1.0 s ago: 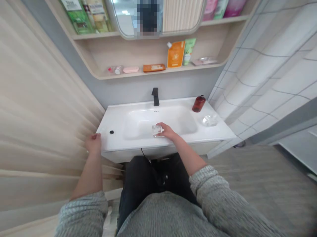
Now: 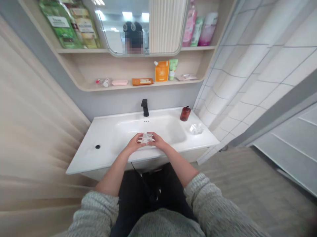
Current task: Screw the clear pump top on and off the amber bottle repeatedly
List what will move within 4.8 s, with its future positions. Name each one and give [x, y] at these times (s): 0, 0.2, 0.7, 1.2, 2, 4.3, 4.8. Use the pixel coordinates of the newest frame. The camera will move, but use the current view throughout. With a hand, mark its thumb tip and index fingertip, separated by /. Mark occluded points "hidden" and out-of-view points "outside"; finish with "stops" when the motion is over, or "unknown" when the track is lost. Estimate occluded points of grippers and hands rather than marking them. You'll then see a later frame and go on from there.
amber bottle: [185, 114] [185, 114] [185, 114] [175, 120] [159, 128] hidden [151, 137]
clear square bottle: [147, 139] [145, 139] [145, 140] [144, 139] [141, 137] stops
right hand: [147, 144]/[147, 135] [145, 146]/[146, 135] [175, 121]/[183, 115] unknown

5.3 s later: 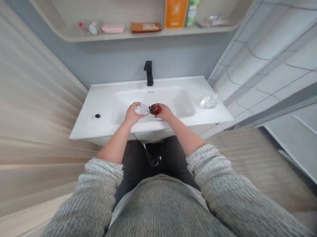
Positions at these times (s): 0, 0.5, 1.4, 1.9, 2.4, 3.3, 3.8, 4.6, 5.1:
clear square bottle: [142, 110] [142, 111] [142, 111] [142, 111] [142, 109] [142, 107] [142, 106] stops
left hand: [145, 116]/[141, 105] [146, 115]/[141, 105] [144, 115]/[143, 104] [144, 116]/[143, 105] [144, 115]/[144, 103] [143, 113]/[144, 101] [144, 112]/[145, 100] stops

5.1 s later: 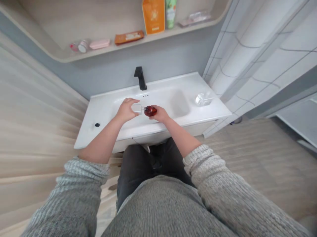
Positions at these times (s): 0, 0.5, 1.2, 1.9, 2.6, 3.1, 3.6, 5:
amber bottle: [150, 111] [150, 110] [149, 111] [149, 111] [149, 111] [150, 111] [149, 110] [213, 107]
clear square bottle: [137, 108] [137, 107] [137, 106] [138, 105] [141, 105] [143, 105] [133, 108] [135, 116]
left hand: [139, 114]/[140, 103] [139, 113]/[140, 101] [139, 112]/[141, 101] [138, 111]/[144, 101] [138, 111]/[147, 101] [139, 111]/[149, 103] [137, 114]/[134, 102] [139, 121]/[132, 112]
right hand: [150, 119]/[149, 108] [149, 118]/[149, 107] [149, 119]/[148, 107] [148, 119]/[148, 108] [149, 119]/[148, 108] [148, 119]/[148, 107] [148, 118]/[147, 107] [206, 109]/[215, 101]

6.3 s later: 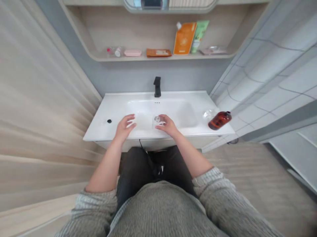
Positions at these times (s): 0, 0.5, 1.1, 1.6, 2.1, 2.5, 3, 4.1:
white pump top with tube: [103, 124] [99, 124] [127, 118] [150, 116] [160, 120] [160, 120] [161, 118] [161, 121]
left hand: [135, 124]/[132, 120] [104, 125]/[100, 125] [128, 121]/[124, 118] [149, 119]/[149, 116] [161, 122]/[158, 120] [162, 120]/[157, 120] [163, 121]/[159, 119] [162, 124]/[163, 124]

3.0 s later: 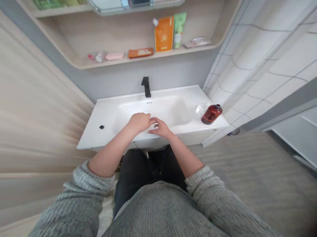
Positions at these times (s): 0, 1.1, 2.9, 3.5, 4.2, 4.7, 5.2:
clear square bottle: [154, 126] [153, 126] hidden [97, 118] stops
white pump top with tube: [150, 119] [150, 122] hidden [91, 114] stops
clear square bottle: [201, 109] [201, 109] [201, 109] [201, 109] [197, 108] [149, 125] [143, 128]
white pump top with tube: [206, 107] [206, 107] [206, 107] [203, 105] [201, 103] [154, 119] [144, 123]
left hand: [153, 122]/[149, 120] [152, 125]/[153, 125] unknown
right hand: [148, 132]/[148, 121] [147, 133]/[148, 123] [150, 129]/[149, 123] [185, 99]/[188, 96] [192, 100]/[198, 96] [155, 122]/[153, 117] [142, 137]/[141, 116]

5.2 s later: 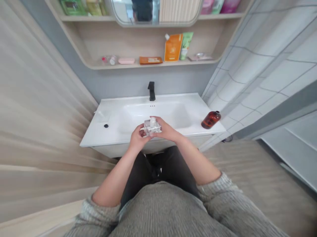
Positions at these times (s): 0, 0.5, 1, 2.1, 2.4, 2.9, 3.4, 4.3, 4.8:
white pump top with tube: [153, 122] [153, 120] [150, 120] [149, 123] [149, 123] [149, 122] [149, 122] [148, 121] [146, 119]
left hand: [154, 135]/[147, 125] [148, 124]/[148, 117] [153, 123]/[153, 119] [152, 126]/[154, 120] [151, 126]/[152, 119] [150, 125]/[152, 117] [151, 124]/[152, 119] [150, 122]/[151, 117] [149, 119]/[149, 115]

